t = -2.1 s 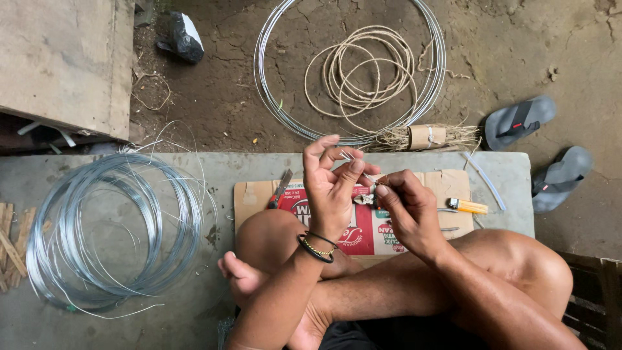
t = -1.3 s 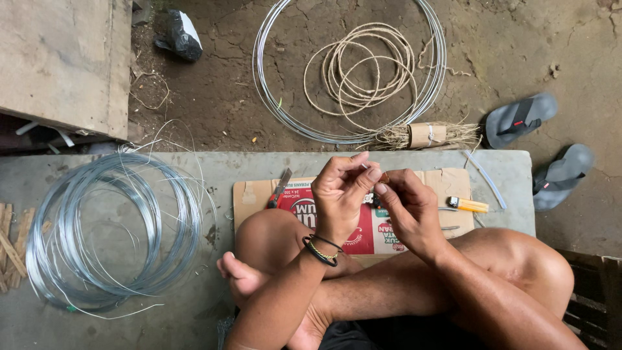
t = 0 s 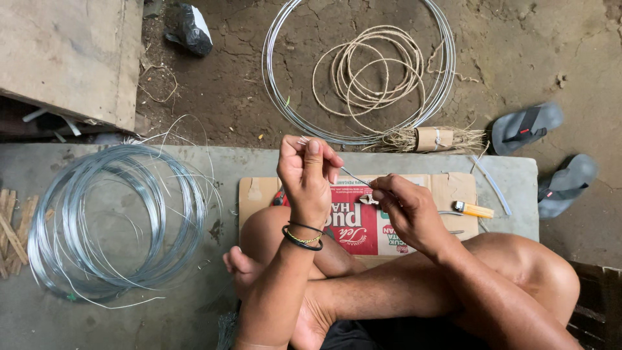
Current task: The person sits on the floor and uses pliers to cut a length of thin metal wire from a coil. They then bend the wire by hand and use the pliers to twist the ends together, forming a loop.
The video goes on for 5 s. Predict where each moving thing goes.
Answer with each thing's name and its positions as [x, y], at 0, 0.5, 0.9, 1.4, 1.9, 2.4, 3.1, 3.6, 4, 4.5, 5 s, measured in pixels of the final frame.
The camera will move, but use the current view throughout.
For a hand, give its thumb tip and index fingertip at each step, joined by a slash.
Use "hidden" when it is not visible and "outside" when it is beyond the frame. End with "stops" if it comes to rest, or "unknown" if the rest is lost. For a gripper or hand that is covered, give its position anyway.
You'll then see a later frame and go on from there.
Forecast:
folded bundle of thin wire: [342, 169] [328, 168] [313, 166] [302, 165] [364, 179] [365, 194] [329, 190] [331, 184] [372, 151] [417, 149] [402, 170]
left hand: [313, 141]/[314, 148] [280, 137]/[283, 145] [262, 134]/[266, 144] [241, 135]/[247, 144] [332, 153]/[329, 134] [353, 198]/[357, 194] [318, 205]/[323, 200] [314, 192]/[318, 184] [354, 157]/[359, 155] [391, 155]/[400, 152] [395, 171]/[391, 169]
right hand: [377, 194]/[375, 188] [380, 199]/[381, 199] [369, 202]/[366, 190] [373, 198]/[378, 210] [385, 184]/[391, 187] [366, 204]/[365, 200] [363, 210]/[372, 222] [376, 198]/[372, 198] [425, 153]/[424, 142] [475, 140]/[477, 131] [455, 163]/[454, 152]

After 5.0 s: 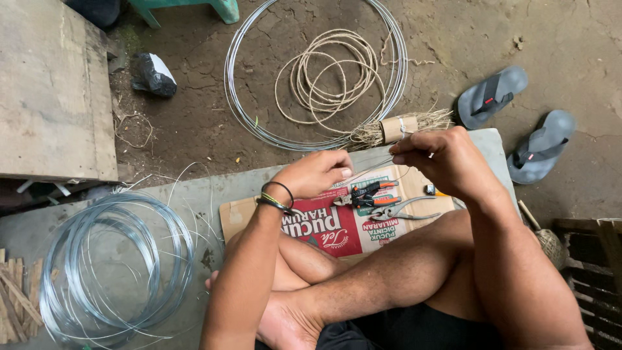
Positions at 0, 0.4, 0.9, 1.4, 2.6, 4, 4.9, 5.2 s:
folded bundle of thin wire: [355, 173] [377, 165] [376, 170] [371, 158] [376, 155] [256, 160] [240, 165] [224, 167]
left hand: [350, 174]/[348, 173] [378, 163]/[379, 167] [376, 173]/[381, 183] [366, 162]/[367, 170] [374, 158]/[376, 168] [205, 131]/[218, 134] [182, 142]/[196, 142] [160, 147]/[173, 148]
right hand: [399, 158]/[396, 148] [395, 166]/[390, 158] [392, 170]/[387, 164] [398, 155]/[392, 138] [393, 148]/[395, 146] [309, 193]/[304, 190] [320, 198]/[325, 199] [321, 193]/[314, 202]

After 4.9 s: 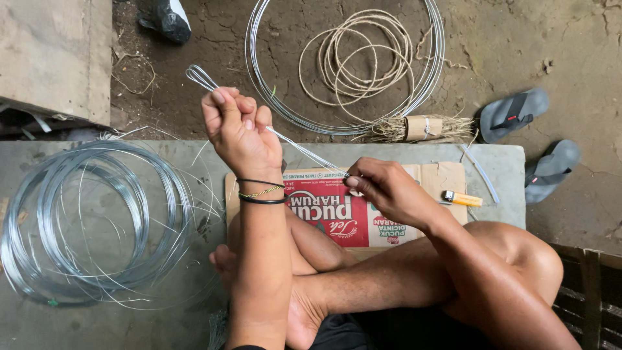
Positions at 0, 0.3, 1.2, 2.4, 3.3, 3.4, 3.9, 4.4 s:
folded bundle of thin wire: [272, 131] [257, 129] [266, 131] [317, 165] [318, 164] [319, 164] [321, 168] [320, 169]
orange and black cutting pliers: [408, 183] [408, 183] [408, 183] [377, 193] [352, 189] [354, 187] [355, 186] [356, 180]
left hand: [213, 92]/[228, 96] [188, 93]/[203, 98] [198, 101]/[207, 96] [320, 168]/[327, 165] [318, 169]/[324, 164] [319, 168]/[324, 163] [322, 172]/[328, 167] [324, 172]/[328, 159]
right hand: [351, 182]/[353, 183] [355, 176]/[344, 185] [359, 163]/[356, 174] [386, 193]/[378, 171] [342, 193]/[342, 188] [341, 191]/[341, 188] [342, 192]/[344, 192] [340, 190]/[343, 185]

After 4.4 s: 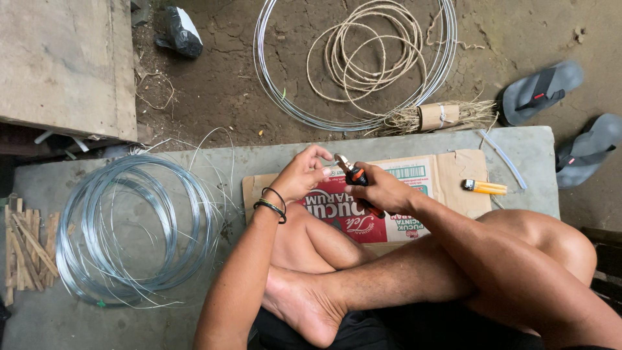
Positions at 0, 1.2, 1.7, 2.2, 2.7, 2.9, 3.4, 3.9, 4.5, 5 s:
folded bundle of thin wire: [326, 169] [318, 174] [317, 173] [322, 168] [308, 150] [246, 117] [114, 193] [342, 341] [390, 270] [368, 231]
orange and black cutting pliers: [356, 179] [354, 180] [355, 179] [364, 167] [362, 197] [357, 193] [365, 207] stops
left hand: [330, 172]/[333, 159] [323, 188]/[340, 159] [324, 185]/[341, 159] [321, 173]/[323, 159] [307, 152]/[307, 149] [246, 124]/[246, 121] [112, 194]/[114, 184] [350, 329]/[349, 308] outside/[407, 317] [422, 322]/[405, 319]
right hand: [345, 189]/[349, 184] [344, 199]/[347, 188] [343, 195]/[352, 191] [353, 181]/[365, 178] [354, 188]/[358, 169] [360, 212]/[356, 193] outside [400, 318]/[355, 313] [394, 239]/[379, 236] [382, 265]/[376, 254]

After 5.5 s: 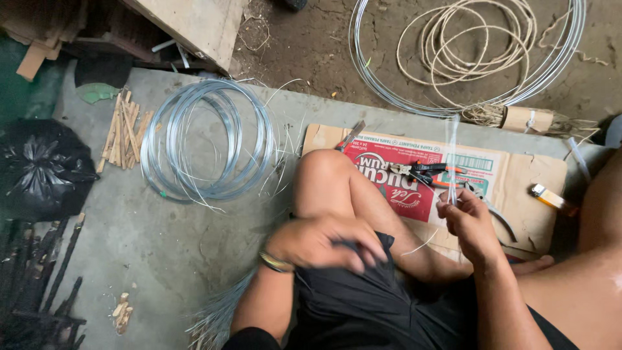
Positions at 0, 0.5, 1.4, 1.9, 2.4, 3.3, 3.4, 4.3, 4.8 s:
folded bundle of thin wire: [452, 165] [456, 159] [460, 148] [476, 152] [479, 151] [474, 160] [466, 159] [437, 183] [437, 183]
single thin wire strand: hidden hidden hidden hidden hidden [300, 162] [298, 163] [321, 205] [318, 230]
tangle of loose wire scraps: [277, 138] [277, 138] [277, 138] [277, 138] [268, 154] stops
left hand: [347, 267]/[364, 256] [256, 177]/[260, 172] [223, 167]/[210, 160] [217, 193]/[195, 209] [260, 176]/[259, 170] [268, 184]/[272, 168] [269, 185]/[271, 167] [292, 189]/[288, 171] [292, 184]/[289, 166]
right hand: [440, 207]/[442, 202] [440, 200]/[441, 196] [438, 197]/[440, 196] [450, 196]/[453, 197] [450, 199]/[453, 200] [450, 199]/[450, 195] [458, 198]/[457, 192] [356, 229]/[353, 203] [351, 235]/[342, 247]

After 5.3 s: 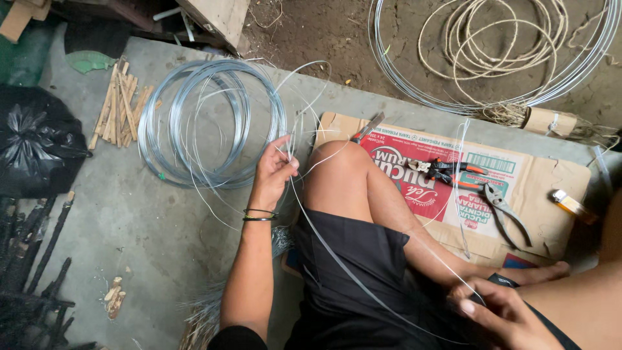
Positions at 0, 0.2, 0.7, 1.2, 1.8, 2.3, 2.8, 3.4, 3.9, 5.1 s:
folded bundle of thin wire: [459, 188] [459, 188] [459, 188] [459, 188] [459, 188] [459, 188] [459, 188] [451, 158] [455, 166] [451, 163]
single thin wire strand: [408, 292] [432, 274] [480, 259] [494, 255] [421, 243] [437, 227] [445, 211] [445, 194] [448, 194] [452, 182]
tangle of loose wire scraps: [277, 141] [266, 136] [214, 150] [296, 140] stops
left hand: [296, 164]/[289, 140] [275, 155]/[261, 127] [221, 156]/[205, 133] [216, 187]/[201, 164] [420, 209]/[414, 202] [428, 189]/[422, 170] [435, 192]/[429, 171] [422, 147]/[416, 147] [441, 145]/[441, 140] [411, 127]/[411, 124]
right hand: [464, 304]/[456, 305] [512, 328]/[515, 329] [559, 321]/[551, 313] [560, 332]/[559, 320] [425, 278]/[428, 272] [455, 248]/[457, 239] [473, 206]/[481, 200] [482, 216]/[478, 209] [478, 219]/[479, 216] [509, 228]/[505, 219]

